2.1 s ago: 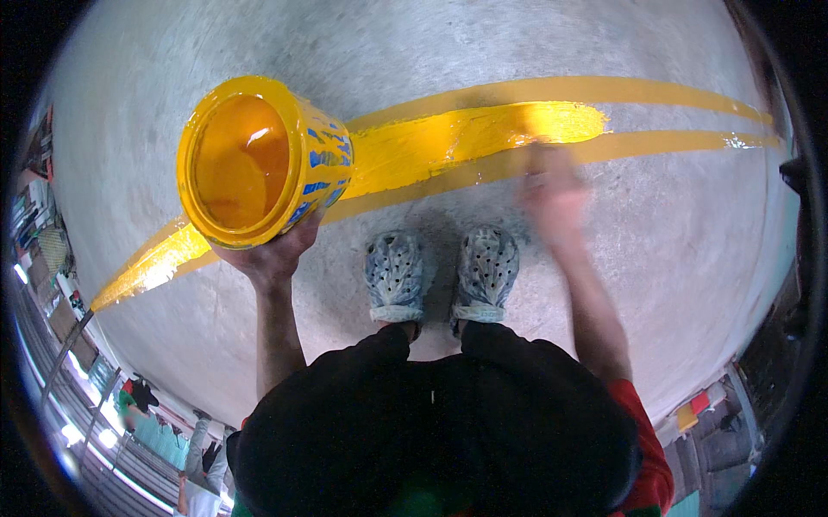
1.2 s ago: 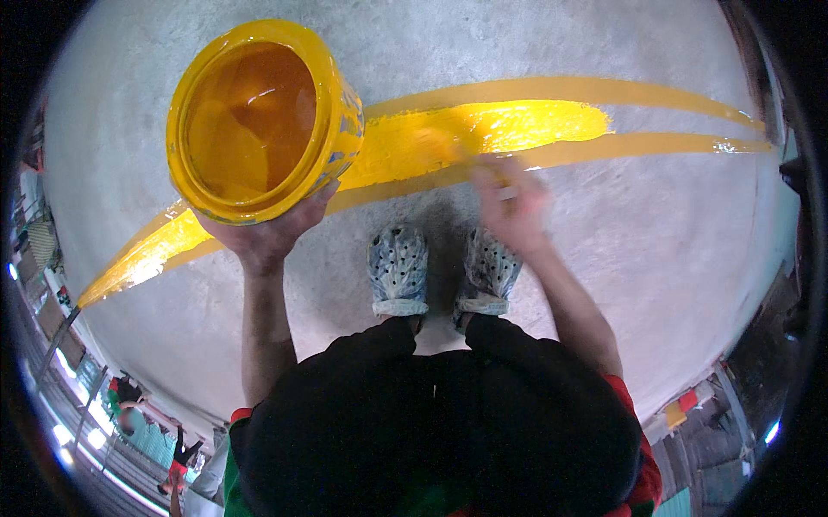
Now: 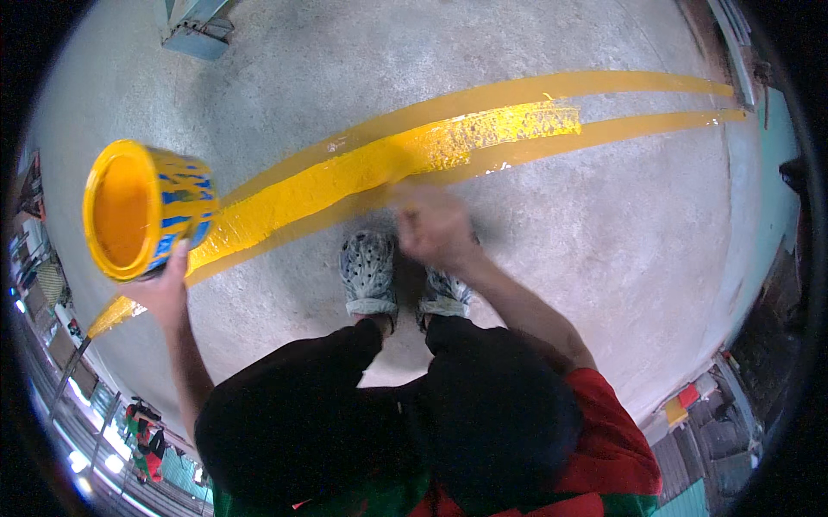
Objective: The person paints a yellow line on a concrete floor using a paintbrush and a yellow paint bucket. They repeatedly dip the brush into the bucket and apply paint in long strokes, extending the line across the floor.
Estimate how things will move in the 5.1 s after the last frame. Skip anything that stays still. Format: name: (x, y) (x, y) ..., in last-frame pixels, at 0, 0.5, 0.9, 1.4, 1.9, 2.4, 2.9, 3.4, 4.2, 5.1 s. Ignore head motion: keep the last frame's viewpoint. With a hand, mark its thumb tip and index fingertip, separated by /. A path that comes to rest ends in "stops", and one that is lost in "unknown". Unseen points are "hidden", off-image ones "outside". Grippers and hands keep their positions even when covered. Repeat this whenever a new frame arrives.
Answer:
yellow paint bucket: (146, 209) (376, 161) (414, 161) (369, 155) (285, 184) (243, 158) (234, 149) (252, 125) (308, 93) (589, 122)
yellow paintbrush: (399, 184) (550, 150) (469, 161) (570, 131) (468, 152) (335, 211) (505, 141) (613, 129) (681, 116) (641, 130)
left hand: (171, 239)/(131, 225) (377, 209)/(335, 128) (399, 203)/(397, 126) (376, 200)/(325, 128) (329, 242)/(270, 194) (289, 202)/(215, 174) (278, 194)/(198, 162) (290, 180)/(199, 144) (347, 157)/(249, 100) (576, 157)/(587, 83)
right hand: (418, 208)/(417, 194) (601, 169)/(603, 151) (501, 164)/(500, 155) (576, 139)/(581, 132) (486, 167)/(490, 160) (356, 229)/(353, 211) (499, 174)/(500, 150) (623, 133)/(625, 127) (675, 127)/(677, 120) (643, 147)/(645, 131)

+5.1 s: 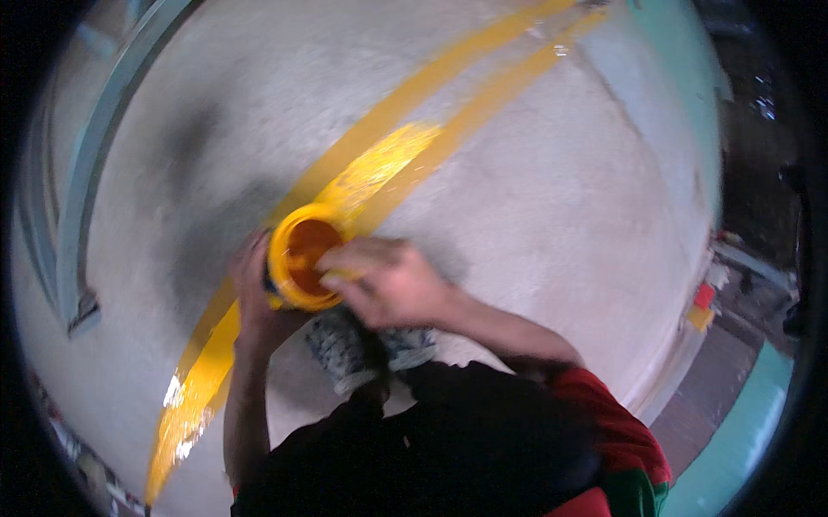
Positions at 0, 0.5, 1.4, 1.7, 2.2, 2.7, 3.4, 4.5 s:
yellow paint bucket: (309, 257) (282, 252) (182, 300) (179, 292) (168, 296) (167, 279) (159, 226) (308, 99)
yellow paintbrush: (323, 266) (407, 167) (438, 143) (271, 315) (418, 158) (458, 133) (497, 80) (413, 155)
left hand: (322, 296)/(273, 231) (301, 289)/(238, 242) (231, 318)/(153, 317) (228, 317)/(151, 313) (217, 321)/(143, 319) (220, 308)/(138, 302) (204, 263)/(137, 260) (365, 140)/(266, 122)
right hand: (339, 281)/(330, 261) (441, 153)/(439, 147) (443, 166)/(438, 149) (294, 320)/(279, 306) (424, 190)/(416, 171) (469, 133)/(469, 123) (508, 81)/(503, 76) (437, 151)/(431, 137)

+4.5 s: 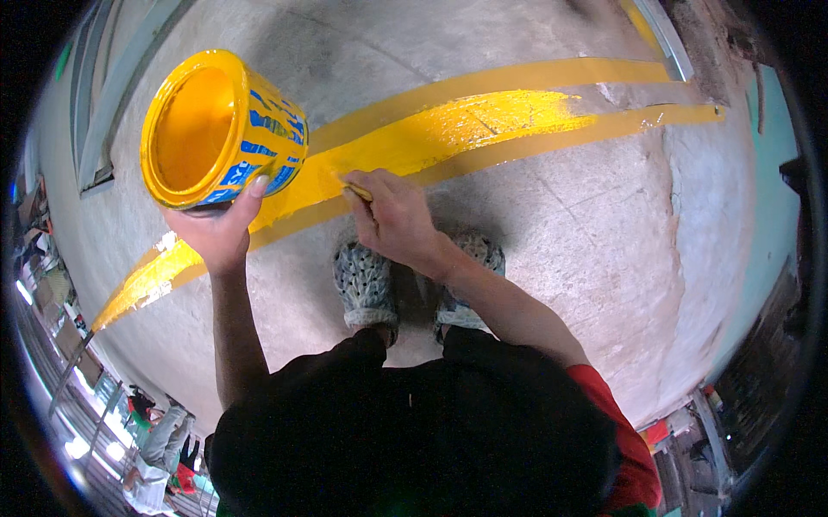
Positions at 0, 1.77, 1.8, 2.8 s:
yellow paint bucket: (221, 131) (263, 133) (264, 134) (379, 138)
yellow paintbrush: (347, 185) (420, 165) (452, 152) (643, 153)
left hand: (256, 180)/(187, 146) (304, 194)/(219, 140) (307, 195)/(219, 140) (380, 198)/(317, 102)
right hand: (378, 189)/(375, 172) (442, 179)/(442, 165) (474, 166)/(475, 152) (687, 196)/(690, 175)

